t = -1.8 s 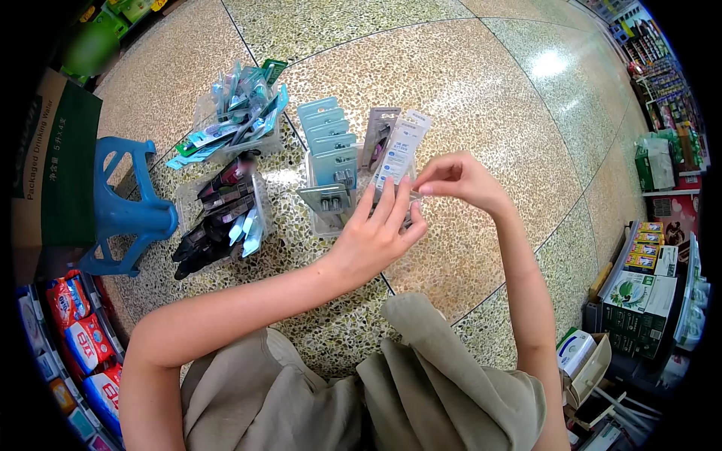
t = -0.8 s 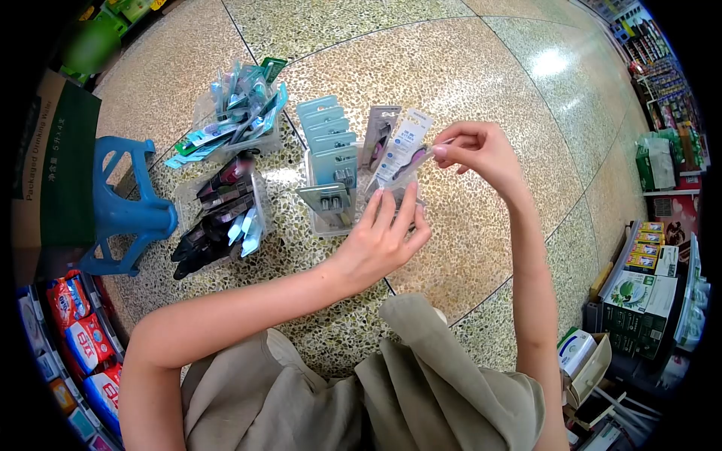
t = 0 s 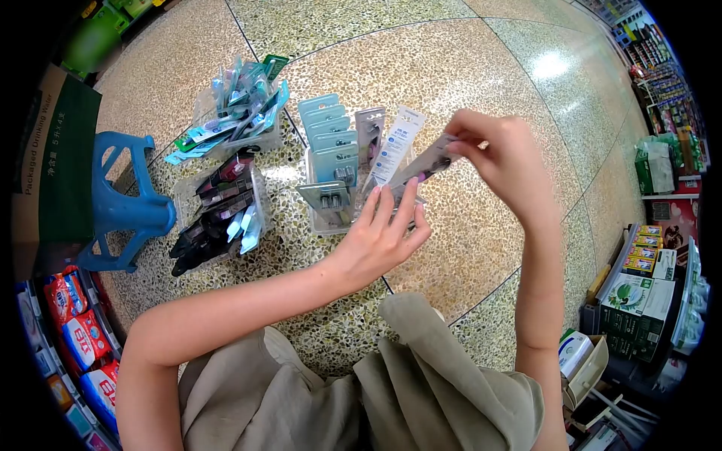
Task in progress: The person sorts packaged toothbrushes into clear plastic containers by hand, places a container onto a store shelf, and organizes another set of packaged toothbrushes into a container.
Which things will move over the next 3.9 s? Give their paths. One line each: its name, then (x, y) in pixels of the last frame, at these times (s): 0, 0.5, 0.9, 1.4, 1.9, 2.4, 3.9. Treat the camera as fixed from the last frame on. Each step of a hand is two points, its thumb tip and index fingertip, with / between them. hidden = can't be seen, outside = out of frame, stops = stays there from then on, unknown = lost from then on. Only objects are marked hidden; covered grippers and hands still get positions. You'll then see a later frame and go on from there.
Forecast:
lavender pack with pink toothbrush: (371, 141) (371, 141) (371, 141) (371, 141) (371, 141) hidden (397, 131)
lavender pack with green toothbrush: (394, 148) (394, 148) (394, 148) (404, 151) (415, 153) (417, 141) (384, 164)
lavender pack with pink toothbrush: (424, 166) (393, 182) (391, 186) (391, 185) hidden hidden hidden
right hand: (452, 148)/(453, 138) (419, 181)/(413, 172) (436, 131)/(432, 116) (422, 125)/(428, 131) (444, 139)/(448, 134) (454, 117)/(448, 110) (402, 157)/(389, 148)

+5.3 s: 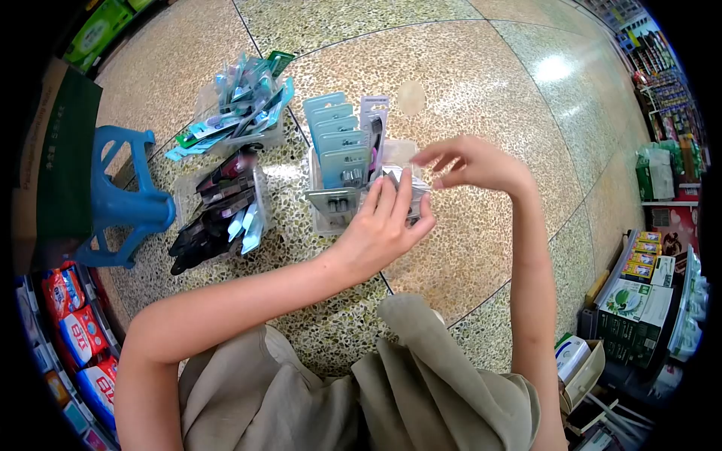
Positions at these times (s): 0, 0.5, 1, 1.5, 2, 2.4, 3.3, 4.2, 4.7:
lavender pack with green toothbrush: (393, 176) (404, 152) (397, 138) (399, 138) (399, 138) (399, 138) hidden hidden hidden
lavender pack with pink toothbrush: hidden hidden hidden hidden (405, 190) (404, 188) (405, 154) (404, 151) hidden
lavender toothbrush pack: hidden hidden hidden hidden hidden hidden hidden (399, 191) (383, 166)
left hand: (398, 219)/(419, 197) (398, 220)/(419, 199) (400, 221)/(420, 202) (399, 221)/(419, 199) (397, 229)/(425, 197) (398, 235)/(426, 202) (394, 242)/(422, 208) (396, 240)/(423, 205) (394, 246)/(418, 209)
right hand: (432, 180)/(419, 157) (430, 132)/(423, 132) (414, 95)/(408, 96) (428, 111)/(428, 93) (421, 187)/(411, 171) (422, 191)/(410, 179) (404, 120)/(404, 114) (411, 184)/(415, 182) (384, 135)/(387, 132)

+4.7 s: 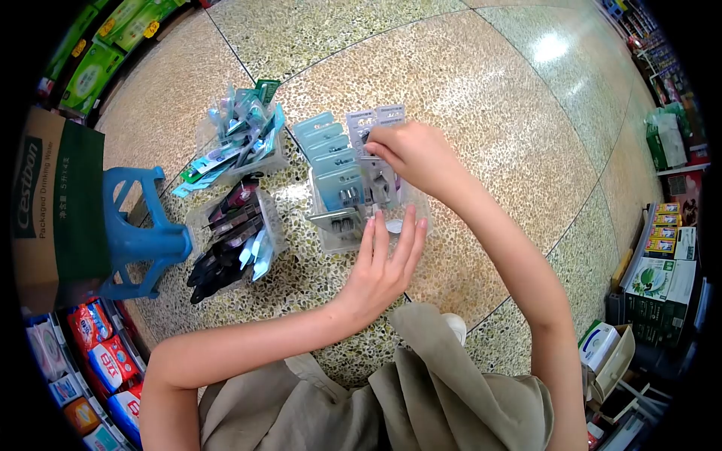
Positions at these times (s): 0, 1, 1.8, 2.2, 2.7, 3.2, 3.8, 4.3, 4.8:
lavender toothbrush pack: (378, 180) (360, 155) (365, 141) (388, 165) (384, 167) (370, 164) stops
lavender pack with green toothbrush: hidden (386, 166) (405, 174) (413, 176) (416, 184) (419, 171) (425, 164) stops
lavender pack with pink toothbrush: hidden (398, 222) (421, 218) (421, 218) (421, 218) (421, 218) (421, 218) (406, 216) (417, 215)
lavender pack with green toothbrush: hidden hidden (437, 239) (437, 239) (437, 239) (437, 239) hidden hidden (411, 240)
left hand: (398, 259)/(416, 220) (414, 258)/(431, 220) (364, 198)/(378, 195) (374, 154)/(387, 150) (374, 129)/(384, 128) (363, 114)/(370, 105) (456, 254)/(464, 205) (437, 234)/(446, 216) (444, 262)/(444, 259)
right hand: (374, 149)/(378, 145) (406, 136)/(393, 126) (420, 149)/(411, 139) (434, 155)/(425, 146) (436, 164)/(424, 156) (448, 146)/(437, 133) (457, 138)/(446, 123) (453, 141)/(440, 125) (447, 141)/(436, 126)

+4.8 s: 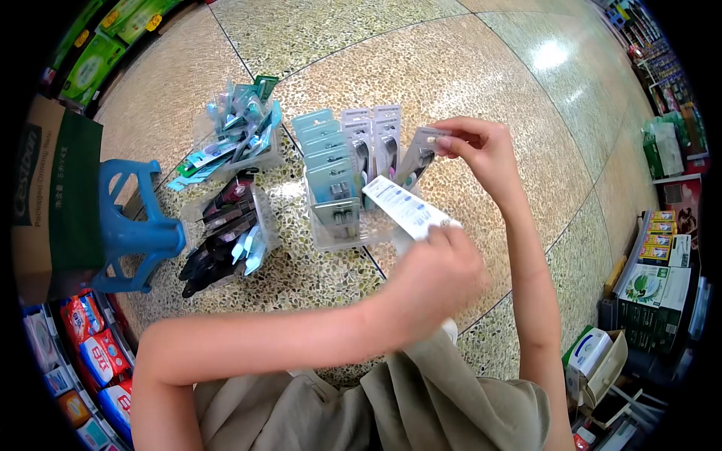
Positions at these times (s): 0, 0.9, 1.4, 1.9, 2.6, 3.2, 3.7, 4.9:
lavender pack with green toothbrush: (416, 161) (370, 181) (364, 179) (364, 179) (364, 179) (364, 179) (364, 179) hidden
lavender pack with pink toothbrush: (408, 209) (376, 309) (373, 303) (387, 230) (393, 190) (393, 177) stops
lavender pack with green toothbrush: (403, 238) (374, 336) hidden hidden (366, 318) (363, 300) hidden (376, 189)
left hand: (436, 261)/(436, 257) (406, 360)/(403, 348) (409, 335)/(424, 322) (380, 292)/(414, 251) (400, 348)/(414, 328) (402, 335)/(409, 321) (400, 315)/(412, 302) (325, 143)/(318, 113)
right hand: (442, 141)/(431, 126) (379, 156)/(371, 144) (400, 238)/(379, 215) (410, 266)/(404, 254) (410, 166)/(410, 154) (408, 146)/(408, 134) (411, 260)/(389, 234) (371, 199)/(378, 183)

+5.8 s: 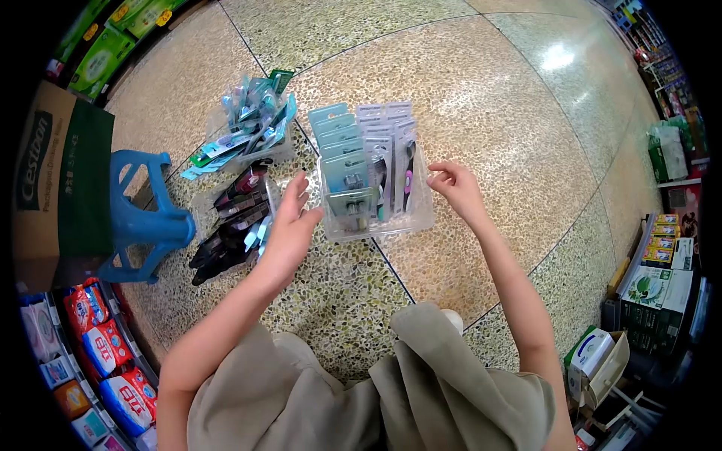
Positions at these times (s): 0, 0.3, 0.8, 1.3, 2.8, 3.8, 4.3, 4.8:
lavender pack with pink toothbrush: (406, 171) (406, 171) (406, 171) (411, 157) hidden hidden hidden hidden
lavender pack with green toothbrush: (380, 179) (380, 179) (380, 179) (392, 171) hidden hidden hidden hidden
left hand: (320, 208)/(304, 174) (323, 204)/(313, 185) (321, 188)/(325, 182) (322, 182)/(323, 176) unknown
right hand: (430, 182)/(431, 170) (424, 186)/(426, 172) (423, 182)/(427, 173) (438, 170)/(441, 160) unknown

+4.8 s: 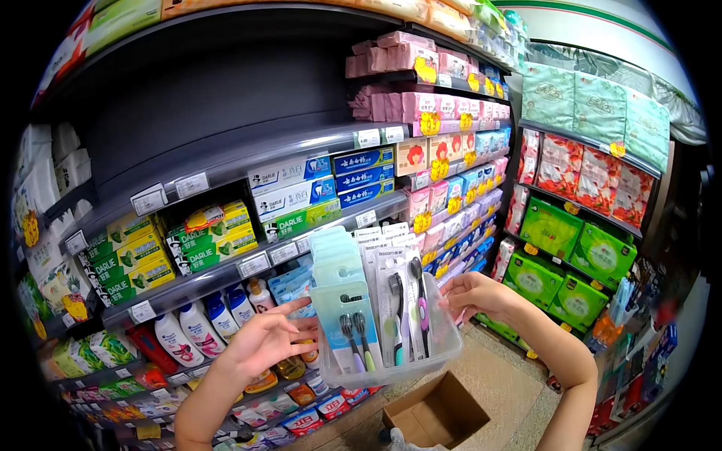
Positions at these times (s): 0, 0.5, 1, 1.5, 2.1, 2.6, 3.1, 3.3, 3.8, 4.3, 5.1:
clear plastic container of toothbrushes: (387, 337) (404, 309) (403, 297) (396, 294) (374, 310) (358, 310) (360, 312) (360, 313) (355, 310) (357, 301) (361, 294)
lavender pack with pink toothbrush: (420, 302) (435, 271) (431, 260) (419, 268) (388, 276) (375, 277) (376, 279) (376, 279) (370, 280) (373, 266) (375, 262)
lavender pack with green toothbrush: (395, 312) (410, 284) (409, 275) (406, 279) (377, 286) (364, 287) (366, 289) (367, 289) (360, 287) (361, 271) (364, 263)
left hand: (293, 328)/(314, 301) (312, 297)/(333, 277) (312, 288)/(334, 271) (311, 289)/(330, 274) (281, 300)/(300, 283) (267, 306)/(287, 287) (264, 305)/(287, 287) (263, 306)/(287, 287) (254, 300)/(277, 290) (248, 276)/(284, 272) (253, 263)/(282, 263)
right hand: (440, 304)/(438, 299) (462, 268)/(450, 273) (459, 258)/(447, 264) (455, 256)/(447, 260) (435, 257)/(425, 259) (423, 257)/(411, 264) (426, 257)/(414, 262) (426, 256)/(415, 262) (419, 254)/(410, 261) (414, 249)/(404, 251) (417, 241)/(407, 243)

